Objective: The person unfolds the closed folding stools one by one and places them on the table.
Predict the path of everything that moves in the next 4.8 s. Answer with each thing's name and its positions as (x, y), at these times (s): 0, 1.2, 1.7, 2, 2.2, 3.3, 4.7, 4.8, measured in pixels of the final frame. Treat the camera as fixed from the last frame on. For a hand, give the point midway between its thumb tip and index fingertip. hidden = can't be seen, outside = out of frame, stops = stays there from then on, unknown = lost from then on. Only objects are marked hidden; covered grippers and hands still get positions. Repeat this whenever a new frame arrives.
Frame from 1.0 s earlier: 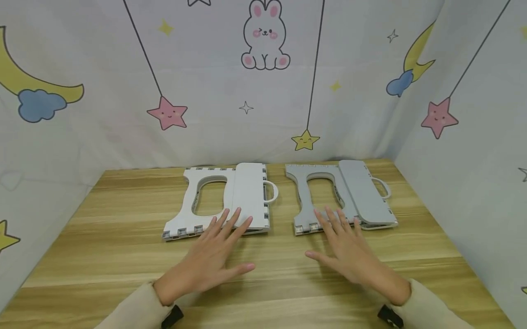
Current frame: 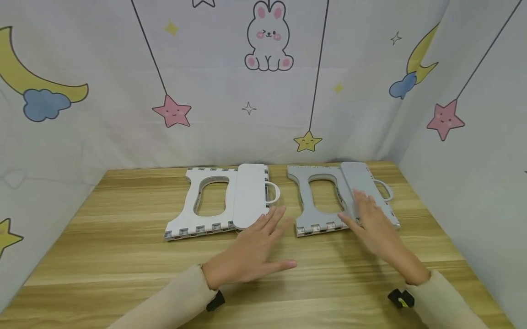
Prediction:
left hand: (289, 236) (324, 233) (323, 236) unknown
right hand: (342, 200) (383, 180) (383, 183) stops

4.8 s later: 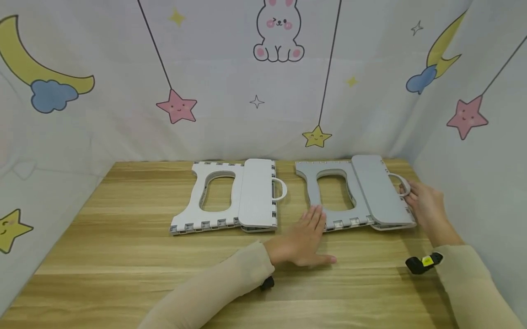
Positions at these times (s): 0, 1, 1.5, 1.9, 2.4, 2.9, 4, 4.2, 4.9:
gray folding stool: (356, 192) (356, 187) (356, 183) (354, 182) (352, 177) (348, 174) (336, 172) (334, 171) (323, 168)
right hand: (398, 180) (407, 167) (409, 159) (410, 154) (406, 143) (397, 136) (373, 126) (367, 123) (343, 115)

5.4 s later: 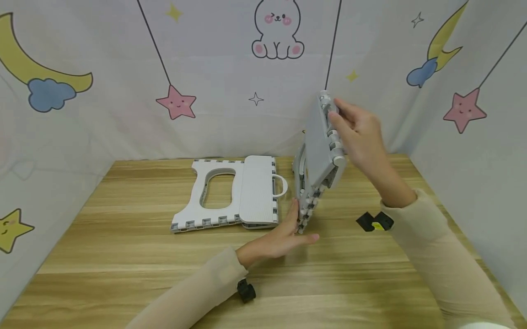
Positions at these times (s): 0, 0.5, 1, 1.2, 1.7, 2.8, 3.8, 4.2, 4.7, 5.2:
gray folding stool: (317, 162) (309, 161) stops
left hand: (301, 212) (298, 210) (295, 210) (294, 210) (293, 197) stops
right hand: (325, 106) (311, 106) (299, 105) (296, 105) (296, 106) (311, 105) (308, 184) (299, 192) (299, 192) (304, 193)

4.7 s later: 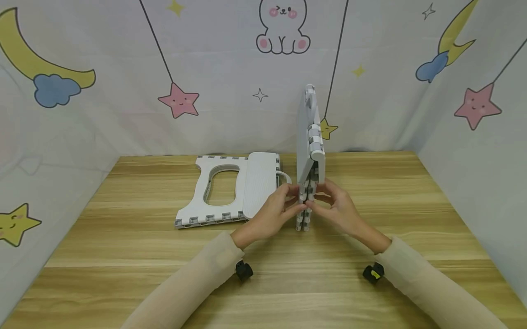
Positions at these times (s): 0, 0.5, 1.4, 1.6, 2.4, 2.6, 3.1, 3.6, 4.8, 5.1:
gray folding stool: (310, 158) (311, 159) (316, 160) (318, 160) (321, 160) (321, 160) (324, 161) (326, 162) (331, 163) (332, 163)
right hand: (303, 191) (308, 192) (319, 193) (321, 193) (328, 194) (330, 194) (334, 194) (336, 194) (347, 194) (350, 193)

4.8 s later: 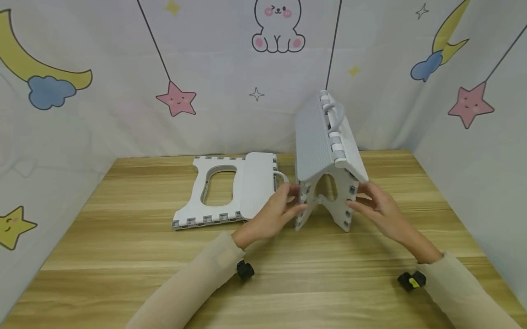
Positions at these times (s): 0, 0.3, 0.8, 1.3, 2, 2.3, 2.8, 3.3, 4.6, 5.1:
gray folding stool: (328, 162) (329, 162) (332, 163) (334, 163) (337, 164) (339, 164) stops
left hand: (299, 196) (300, 196) (300, 196) (300, 196) (301, 197) (302, 197) (304, 198) (304, 195) (322, 138) (331, 135)
right hand: (344, 192) (346, 192) (350, 193) (354, 190) (359, 190) (361, 191) (362, 192) (363, 193) (370, 141) (355, 132)

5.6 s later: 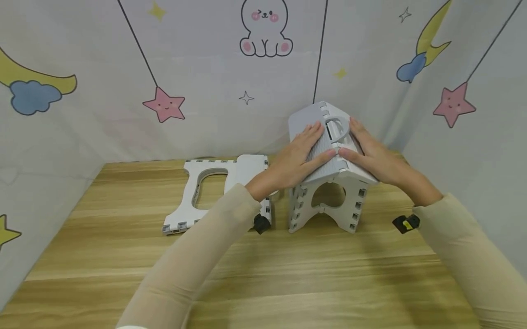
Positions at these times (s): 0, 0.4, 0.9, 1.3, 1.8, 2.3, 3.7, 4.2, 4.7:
left hand: (322, 138) (323, 139) (324, 140) (326, 140) (328, 141) (329, 142) (331, 145) unknown

